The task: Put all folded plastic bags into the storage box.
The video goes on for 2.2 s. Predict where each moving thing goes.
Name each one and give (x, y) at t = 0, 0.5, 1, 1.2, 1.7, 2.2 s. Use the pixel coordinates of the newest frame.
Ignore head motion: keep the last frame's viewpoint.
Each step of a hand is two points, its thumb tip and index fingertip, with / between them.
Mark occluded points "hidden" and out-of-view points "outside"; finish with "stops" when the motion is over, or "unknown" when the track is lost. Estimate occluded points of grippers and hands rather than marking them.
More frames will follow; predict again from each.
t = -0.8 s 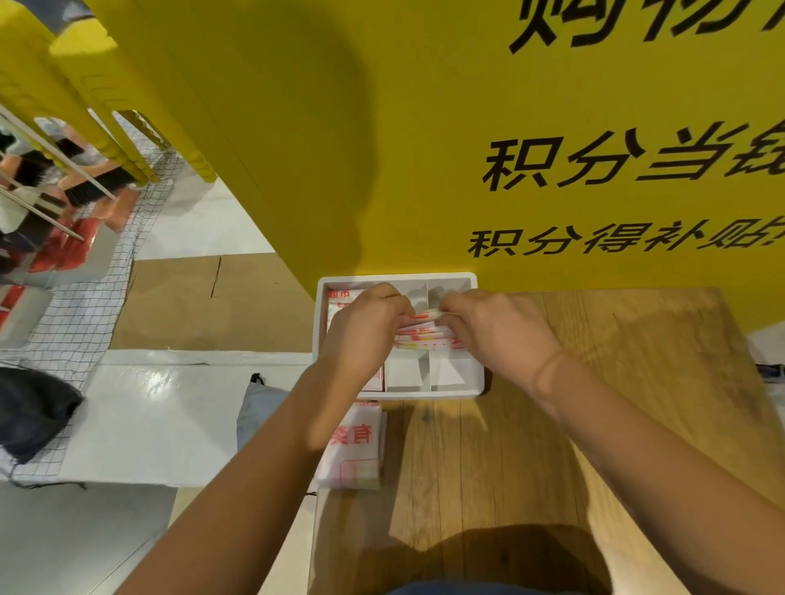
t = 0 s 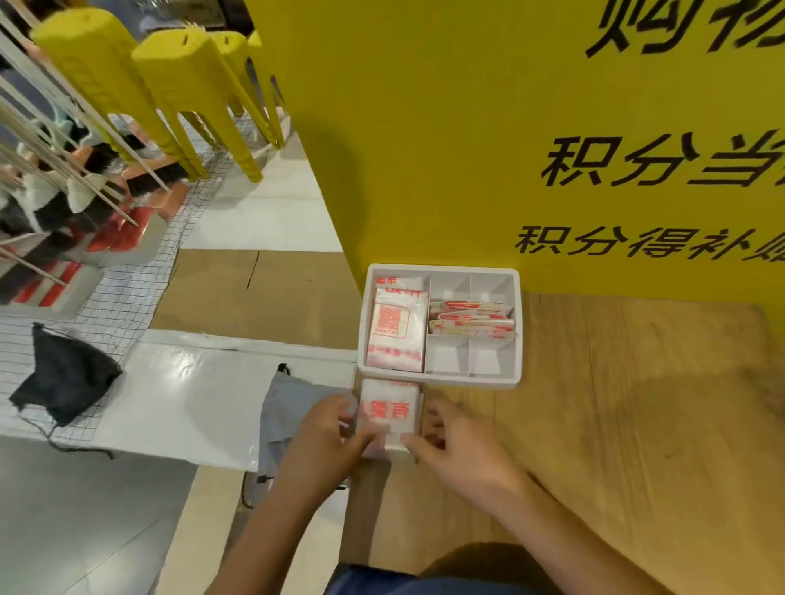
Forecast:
folded white plastic bag with red characters: (389, 417) (390, 431) (400, 331) (398, 326) (400, 333) (401, 339)
left hand: (382, 421)/(371, 412) (373, 458)/(368, 427) (367, 363)/(377, 322) (373, 370)/(388, 332) (373, 396)/(377, 322) (382, 365)/(378, 319)
right hand: (402, 433)/(408, 404) (399, 444)/(404, 433) (407, 333)/(423, 305) (407, 343)/(411, 298) (405, 316)/(403, 286) (390, 297)/(396, 284)

